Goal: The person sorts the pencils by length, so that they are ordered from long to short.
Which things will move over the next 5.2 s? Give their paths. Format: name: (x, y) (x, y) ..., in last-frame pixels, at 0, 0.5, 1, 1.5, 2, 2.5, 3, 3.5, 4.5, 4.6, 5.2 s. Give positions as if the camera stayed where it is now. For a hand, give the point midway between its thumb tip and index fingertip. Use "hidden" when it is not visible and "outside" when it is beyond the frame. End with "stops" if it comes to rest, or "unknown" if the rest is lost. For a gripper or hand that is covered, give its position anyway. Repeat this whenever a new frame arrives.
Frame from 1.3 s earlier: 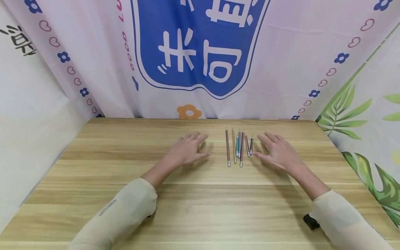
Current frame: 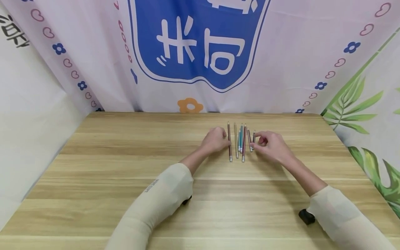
long red striped pencil: (229, 142) (226, 141) (217, 142) (210, 141) (200, 139) (183, 137) (172, 138) (163, 139) (142, 141) (141, 142) (133, 143)
long red striped pencil: (244, 143) (244, 143) (244, 143) (244, 143) (244, 142) (244, 142) (245, 143) (249, 140) (239, 136) (238, 135) (230, 135)
left hand: (222, 143) (220, 142) (212, 142) (206, 142) (197, 138) (179, 136) (167, 137) (158, 138) (139, 139) (137, 140) (129, 141)
right hand: (247, 140) (243, 143) (239, 149) (238, 150) (238, 150) (238, 152) (237, 153) (242, 147) (234, 144) (233, 144) (225, 144)

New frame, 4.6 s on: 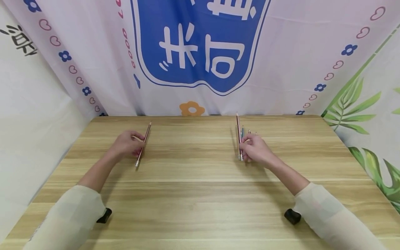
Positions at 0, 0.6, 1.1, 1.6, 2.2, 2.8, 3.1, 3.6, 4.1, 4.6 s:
long red striped pencil: (144, 144) (137, 146) (131, 147) (130, 147) (129, 148) (130, 151) stops
long red striped pencil: (239, 137) (232, 137) (224, 139) (219, 142) (212, 143) (208, 143) (206, 143) (201, 143) (197, 144) (191, 144)
left hand: (140, 143) (133, 144) (128, 145) (126, 145) (126, 146) (128, 148) stops
right hand: (234, 146) (227, 146) (220, 148) (215, 149) (208, 148) (204, 148) (202, 148) (197, 148) (192, 149) (186, 149)

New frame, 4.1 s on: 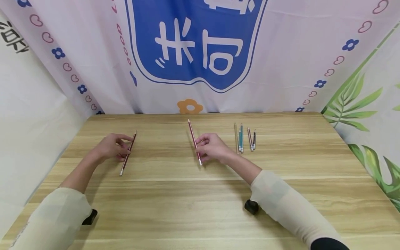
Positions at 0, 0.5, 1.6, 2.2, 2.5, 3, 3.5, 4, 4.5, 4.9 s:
long red striped pencil: (195, 142) (189, 143) (178, 145) (172, 147) (168, 148) (157, 151) (150, 152) (146, 151) (143, 150) (141, 149)
right hand: (190, 148) (184, 148) (173, 149) (167, 150) (163, 150) (152, 153) (145, 154) (140, 153) stops

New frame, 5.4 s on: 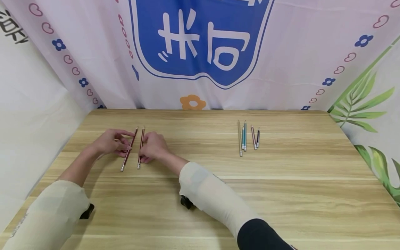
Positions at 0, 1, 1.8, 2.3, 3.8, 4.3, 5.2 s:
left hand: (126, 141) (127, 142) (126, 141) (127, 141) (162, 133) (177, 134) (206, 137)
right hand: (135, 148) (135, 149) (151, 142) (164, 145) (209, 140) (219, 139) (230, 136)

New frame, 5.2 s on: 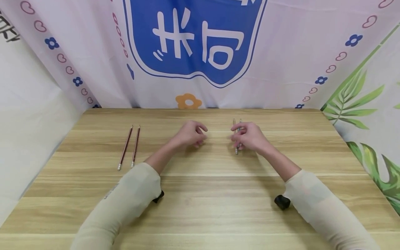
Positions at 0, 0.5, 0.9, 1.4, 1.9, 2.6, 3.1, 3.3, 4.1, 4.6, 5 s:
yellow pencil: (235, 136) (235, 136) (235, 136) (235, 137) (227, 135) (219, 135) (216, 133) (216, 133) (211, 135) (202, 134) (197, 132)
longer blue pencil: (241, 132) (241, 132) (241, 132) (241, 132) (241, 132) (241, 132) (237, 135) (236, 136) (237, 134) (234, 132) (233, 133)
left hand: (201, 135) (217, 136) (224, 135) (228, 132) (222, 131) (213, 132) (210, 134) (209, 134) (207, 132) (200, 130) (193, 129)
right hand: (226, 134) (231, 133) (234, 132) (235, 131) (236, 131) (236, 132) (236, 134) (237, 136) (237, 133) (231, 127) (229, 129)

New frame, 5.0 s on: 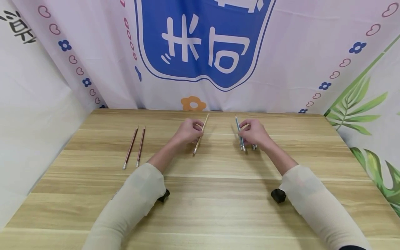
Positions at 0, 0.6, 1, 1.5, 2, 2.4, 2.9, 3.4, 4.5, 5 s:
yellow pencil: (201, 134) (196, 133) (188, 133) (179, 134) (170, 136) (163, 139) (155, 142) (151, 143) stops
longer blue pencil: (240, 133) (235, 135) (234, 136) (231, 136) (225, 137) (222, 137) (220, 138) (216, 136) (206, 138) (202, 139)
left hand: (198, 131) (192, 129) (185, 128) (176, 128) (167, 130) (161, 133) (152, 137) (148, 140) stops
right hand: (233, 131) (228, 132) (226, 133) (224, 134) (218, 135) (216, 135) (213, 136) (208, 135) (199, 136) (195, 138)

